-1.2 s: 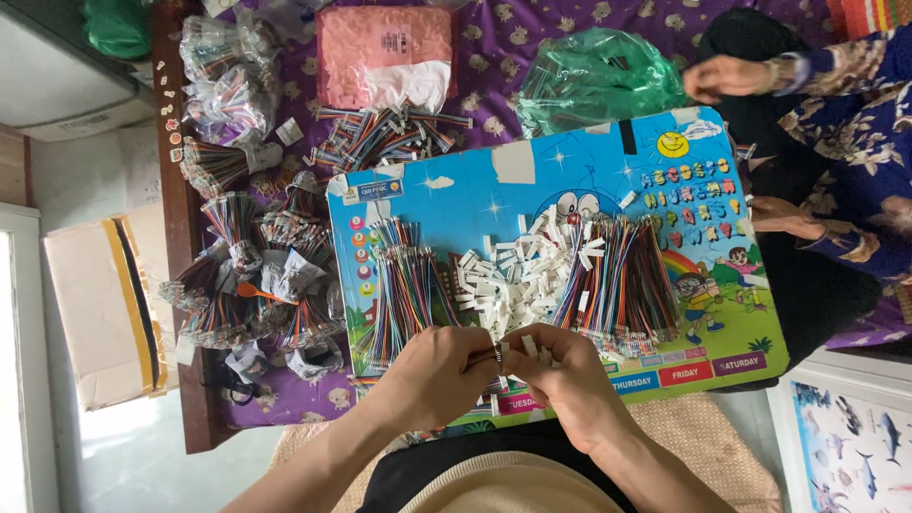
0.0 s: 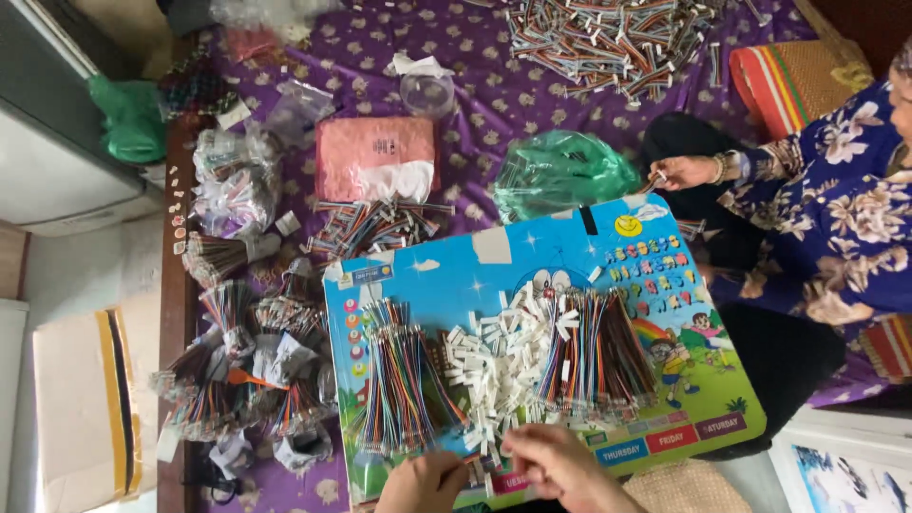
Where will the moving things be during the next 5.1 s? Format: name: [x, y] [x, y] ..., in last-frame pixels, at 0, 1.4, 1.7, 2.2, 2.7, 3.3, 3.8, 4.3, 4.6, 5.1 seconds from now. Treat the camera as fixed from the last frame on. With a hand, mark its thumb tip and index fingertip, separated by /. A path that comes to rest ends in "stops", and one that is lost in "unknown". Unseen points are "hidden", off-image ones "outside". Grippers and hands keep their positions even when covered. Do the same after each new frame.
multicolored wire harness with white connectors: [472, 466] [448, 462] [453, 443] [477, 445] [477, 445] [477, 445] [477, 445] [477, 445] hidden hidden
multicolored ribbon wire strip: hidden hidden hidden hidden [455, 365] [491, 350] [481, 371] [499, 411] [530, 470] [512, 468]
handful of small white plastic connectors: hidden [553, 498] [561, 472] hidden hidden hidden hidden hidden hidden hidden
left hand: [463, 467]/[464, 480] [437, 474]/[440, 461] [440, 454]/[446, 427] [466, 403]/[460, 384] [465, 392]/[472, 398] [507, 410]/[506, 401] [508, 388]/[523, 391] [476, 357]/[493, 352] [561, 419]/[568, 421] [543, 424]/[550, 429]
right hand: [508, 436]/[506, 451] [536, 448]/[534, 482] [543, 426]/[548, 460] [554, 402]/[555, 434] [527, 401]/[506, 431] [508, 423]/[511, 435] [523, 447]/[530, 460] [539, 481]/[549, 506] [563, 387]/[557, 410] [528, 382]/[516, 395]

